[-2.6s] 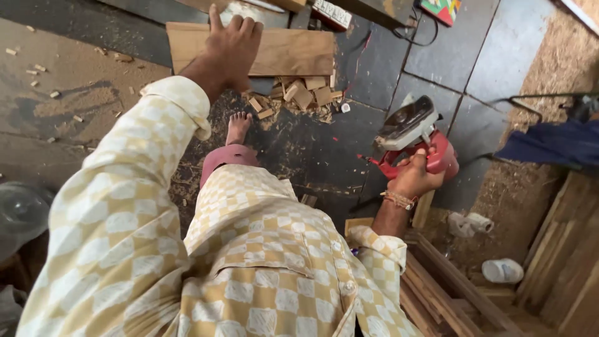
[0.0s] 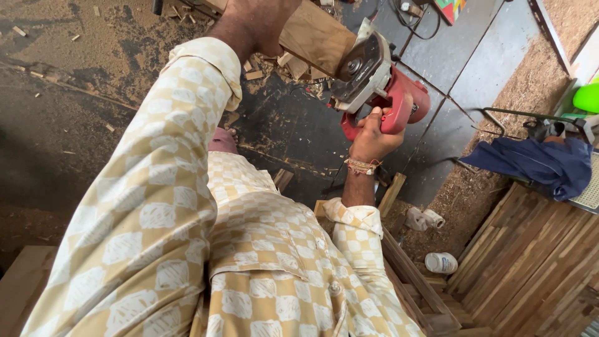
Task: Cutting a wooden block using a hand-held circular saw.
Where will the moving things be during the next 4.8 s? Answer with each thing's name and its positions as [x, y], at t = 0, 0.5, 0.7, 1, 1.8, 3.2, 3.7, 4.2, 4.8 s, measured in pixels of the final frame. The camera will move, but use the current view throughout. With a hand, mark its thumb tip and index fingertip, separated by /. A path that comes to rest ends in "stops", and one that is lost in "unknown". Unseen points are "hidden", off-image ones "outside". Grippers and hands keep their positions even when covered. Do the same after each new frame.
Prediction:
red hand-held circular saw: [382, 86] [383, 79] [384, 77] [390, 67] [409, 160] [372, 106] [372, 99] [375, 89] [383, 74]
light wooden block: [285, 21] [281, 28] [281, 27] [281, 27] outside [291, 8] [288, 9] [284, 11] [283, 16]
left hand: [273, 46]/[290, 8] [271, 52]/[292, 4] [271, 53]/[292, 5] [272, 54]/outside outside/[270, 7] [268, 32]/outside unknown
right hand: [378, 108]/[383, 109] [383, 101]/[390, 100] [383, 97]/[390, 97] [390, 86]/[401, 82] [415, 164]/[426, 166] [366, 128]/[374, 127] [366, 123]/[376, 122] [372, 114]/[377, 116] [380, 100]/[386, 100]

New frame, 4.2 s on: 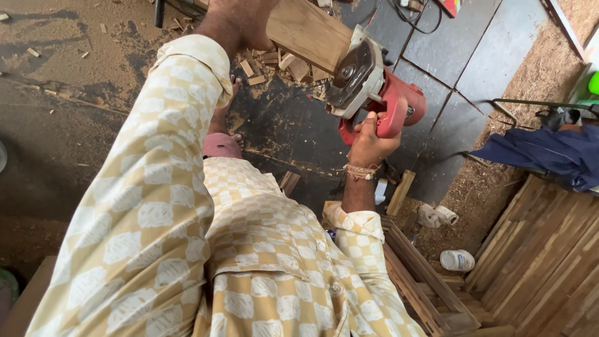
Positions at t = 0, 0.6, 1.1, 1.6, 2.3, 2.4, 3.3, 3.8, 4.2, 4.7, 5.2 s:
red hand-held circular saw: [374, 88] [382, 72] [389, 58] [423, 73] [384, 137] [379, 129] [365, 106] [365, 99] [370, 89] [377, 73] [383, 54]
light wooden block: [281, 19] [280, 23] [277, 23] [275, 44] [270, 27] [269, 26] [277, 25] [280, 25] [280, 27] [280, 27] [270, 34]
left hand: [267, 46]/[275, 4] [265, 48]/[274, 4] [263, 50]/outside [239, 62]/[267, 29] [255, 57]/outside [260, 58]/outside unknown
right hand: [373, 113]/[378, 114] [380, 98]/[386, 98] [388, 80]/[398, 78] [421, 89]/[433, 86] [384, 151]/[395, 148] [378, 148]/[389, 143] [359, 129]/[367, 126] [362, 124]/[369, 123] [366, 114]/[374, 113] [375, 99]/[383, 97] [383, 74]/[393, 71]

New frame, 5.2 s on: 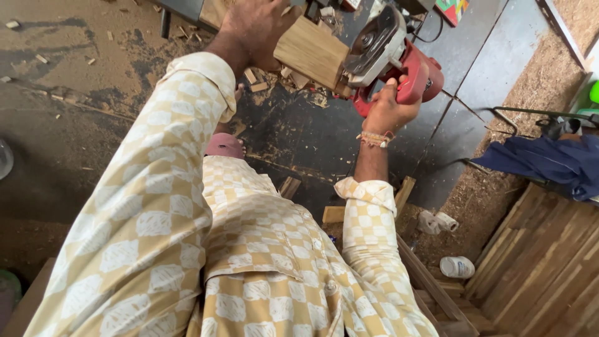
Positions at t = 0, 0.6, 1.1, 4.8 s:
red hand-held circular saw: [393, 60] [395, 152] [359, 221] [367, 77]
light wooden block: [281, 39] outside outside hidden
left hand: [275, 71]/[296, 8] [324, 6]/outside outside unknown
right hand: [393, 79]/[403, 76] [405, 158]/[402, 161] [389, 213]/[384, 213] [369, 100]/[375, 101]

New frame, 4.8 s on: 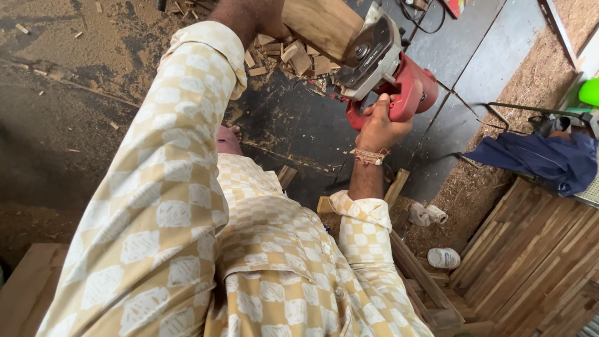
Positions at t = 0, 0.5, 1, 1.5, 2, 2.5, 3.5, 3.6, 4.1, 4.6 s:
red hand-held circular saw: [385, 71] [392, 56] [406, 27] [419, 126] [398, 138] [372, 110] [374, 94] [376, 88] [384, 75] [391, 64]
knotted brown wooden block: hidden hidden [280, 11] [273, 9] [287, 19] [293, 12] [286, 13] [285, 14] [285, 17] [282, 20]
right hand: [385, 95]/[391, 95] [391, 81]/[399, 79] [409, 47]/[419, 44] [419, 133]/[433, 128] [395, 152]/[408, 147] [365, 133]/[373, 131] [369, 119]/[373, 122] [371, 116]/[379, 115] [380, 102]/[388, 101] [389, 86]/[398, 84]

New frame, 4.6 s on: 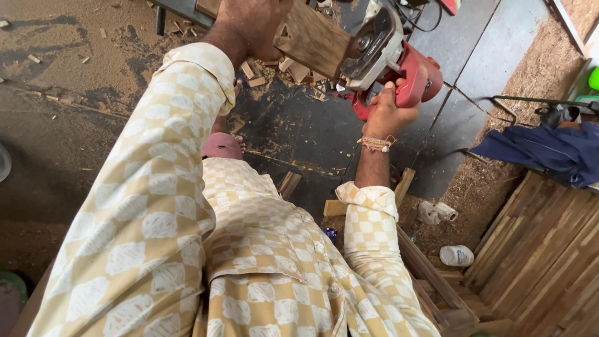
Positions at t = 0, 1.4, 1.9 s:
red hand-held circular saw: [391, 61] [381, 167] [361, 172]
knotted brown wooden block: [281, 26] outside [269, 4]
left hand: [271, 53]/[279, 3] [283, 61]/[257, 40] [249, 18]/outside
right hand: [391, 83]/[400, 81] [388, 174]/[397, 174] [383, 171]/[381, 176]

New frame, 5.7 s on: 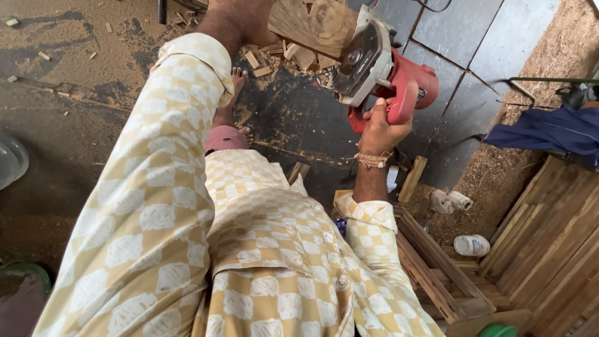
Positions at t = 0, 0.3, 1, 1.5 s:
red hand-held circular saw: [384, 71] [387, 62] [390, 44] [413, 33]
knotted brown wooden block: hidden [281, 15] [274, 23] [270, 29]
right hand: [381, 98]/[386, 101] [383, 91]/[390, 89] [392, 69]/[402, 63] [419, 57]/[432, 50]

